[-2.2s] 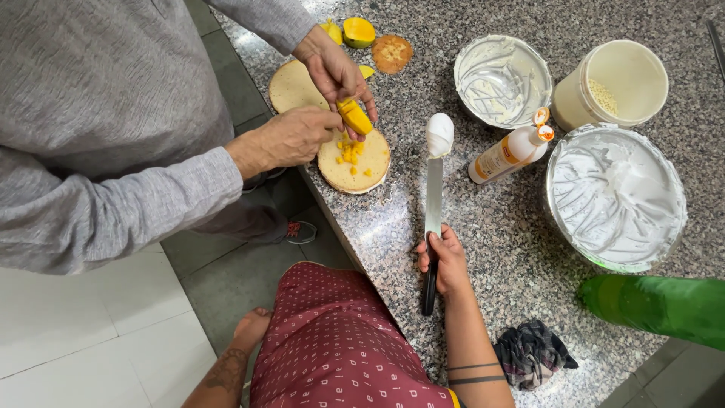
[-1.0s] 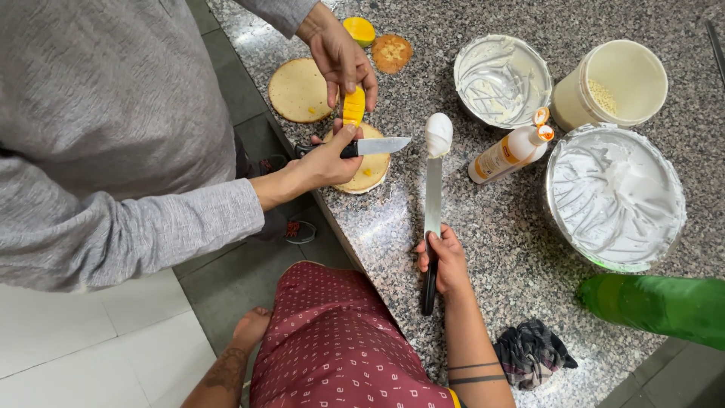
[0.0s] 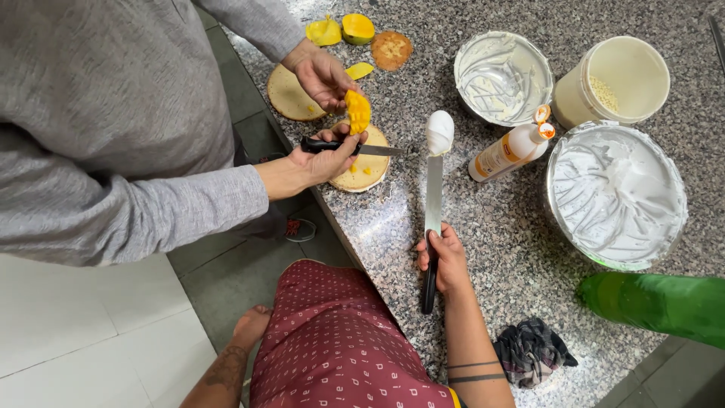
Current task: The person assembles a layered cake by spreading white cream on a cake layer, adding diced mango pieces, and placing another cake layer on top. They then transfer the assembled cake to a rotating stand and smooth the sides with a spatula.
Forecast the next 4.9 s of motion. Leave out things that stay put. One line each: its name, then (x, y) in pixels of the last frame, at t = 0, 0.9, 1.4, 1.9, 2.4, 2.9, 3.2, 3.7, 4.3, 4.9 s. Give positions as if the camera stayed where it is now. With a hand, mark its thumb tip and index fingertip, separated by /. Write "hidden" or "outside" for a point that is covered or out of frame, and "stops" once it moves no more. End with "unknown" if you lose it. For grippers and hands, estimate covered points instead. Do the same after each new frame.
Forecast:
left hand: (273, 309)/(270, 313) (279, 319)/(277, 326) (281, 317)/(276, 322) (280, 313)/(276, 318) (280, 314)/(277, 320) (279, 310)/(277, 313) stops

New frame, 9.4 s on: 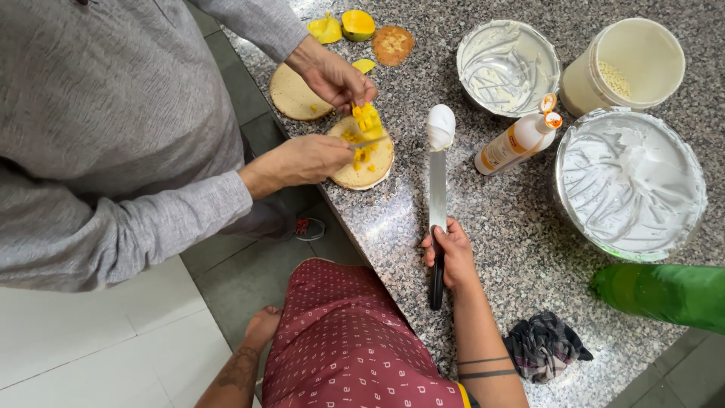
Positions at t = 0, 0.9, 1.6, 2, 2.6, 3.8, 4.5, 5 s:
long metal spatula with black handle: (437, 209) (439, 208) (441, 208) (440, 206) (433, 206) (452, 228) stops
right hand: (438, 227)/(437, 223) (439, 226)/(438, 224) (441, 227)/(439, 224) (440, 226)/(439, 222) (433, 226)/(432, 222) (453, 245)/(452, 239) stops

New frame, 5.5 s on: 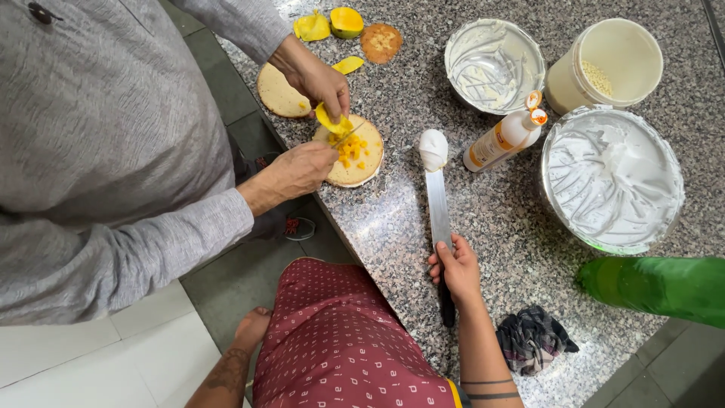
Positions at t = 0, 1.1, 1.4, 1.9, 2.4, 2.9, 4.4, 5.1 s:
long metal spatula with black handle: (439, 226) (437, 222) (433, 217) (430, 216) (421, 198) (410, 201) (420, 184) (420, 168)
left hand: (274, 312)/(274, 317) (280, 314)/(275, 319) (275, 311)/(276, 315) (277, 309)/(275, 316) (284, 312)/(280, 320) (289, 317)/(289, 326) (294, 332)/(297, 338) (297, 332)/(299, 340)
right hand: (440, 243)/(439, 237) (437, 238)/(436, 231) (435, 235)/(433, 228) (439, 236)/(432, 227) (428, 227)/(425, 202) (419, 223)/(406, 201) (434, 204)/(413, 186) (433, 190)/(409, 171)

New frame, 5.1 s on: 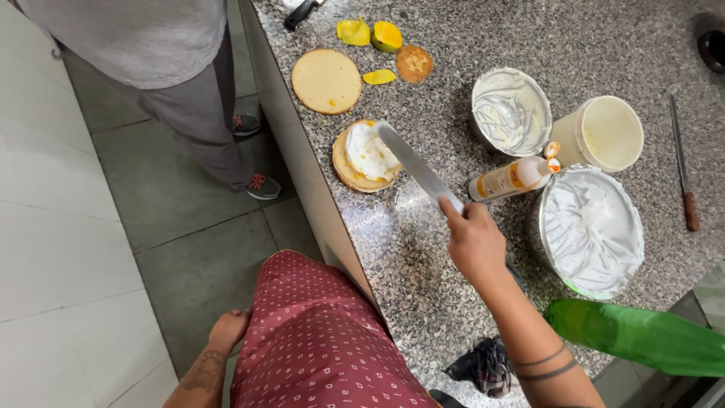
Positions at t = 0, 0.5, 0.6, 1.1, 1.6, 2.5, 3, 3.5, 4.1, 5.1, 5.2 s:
long metal spatula with black handle: (449, 202) (430, 202) (420, 197) (435, 174) (426, 204) (436, 218) (436, 194) (437, 171) (426, 197) (433, 228) (436, 223)
left hand: (248, 308)/(246, 316) (251, 300)/(250, 306) (252, 298)/(250, 306) (247, 295)/(247, 304) (247, 292)/(244, 300) (240, 292)/(239, 301) (235, 292)/(237, 299) (240, 292)/(239, 301) (241, 295)/(239, 304) (234, 294)/(230, 303) (233, 294)/(231, 304)
right hand: (453, 226)/(438, 200) (435, 222)/(425, 199) (428, 224)/(418, 200) (433, 200)/(428, 178) (447, 220)/(426, 202) (448, 239)/(429, 218) (428, 222)/(427, 202) (445, 195)/(436, 173) (444, 214)/(425, 193) (446, 251)/(429, 228) (447, 247)/(431, 224)

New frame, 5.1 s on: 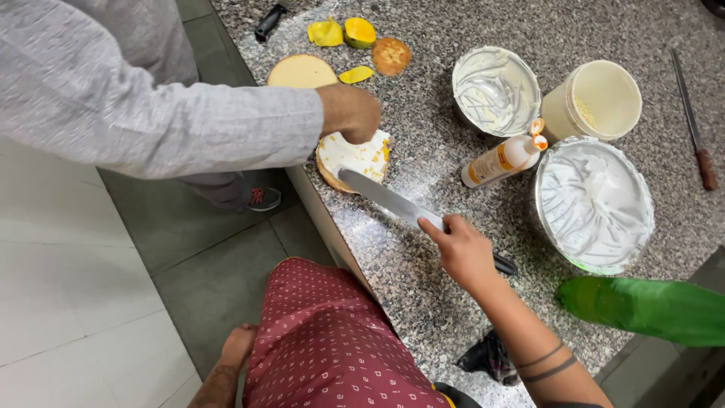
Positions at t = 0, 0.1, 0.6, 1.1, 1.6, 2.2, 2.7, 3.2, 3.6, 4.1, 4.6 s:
long metal spatula with black handle: (426, 220) (429, 214) (437, 225) (426, 236) (424, 235) (434, 211) (434, 226) (416, 262) (427, 273) (408, 300) (349, 351)
left hand: (256, 320)/(255, 329) (255, 321)/(256, 330) (256, 324)/(258, 332) (259, 330)/(260, 335) (261, 329)/(262, 333) (258, 327)/(259, 331) (257, 328)/(251, 334) (251, 322)/(250, 327) (231, 313)/(225, 322) (239, 249)/(231, 255) (232, 240)/(219, 244)
right hand: (443, 240)/(422, 221) (445, 235)/(423, 216) (436, 251)/(436, 225) (425, 256)/(428, 232) (424, 254)/(428, 232) (439, 220)/(436, 199) (439, 244)/(437, 222) (419, 282)/(419, 261) (428, 291)/(420, 279) (390, 327)/(409, 313) (320, 373)/(349, 360)

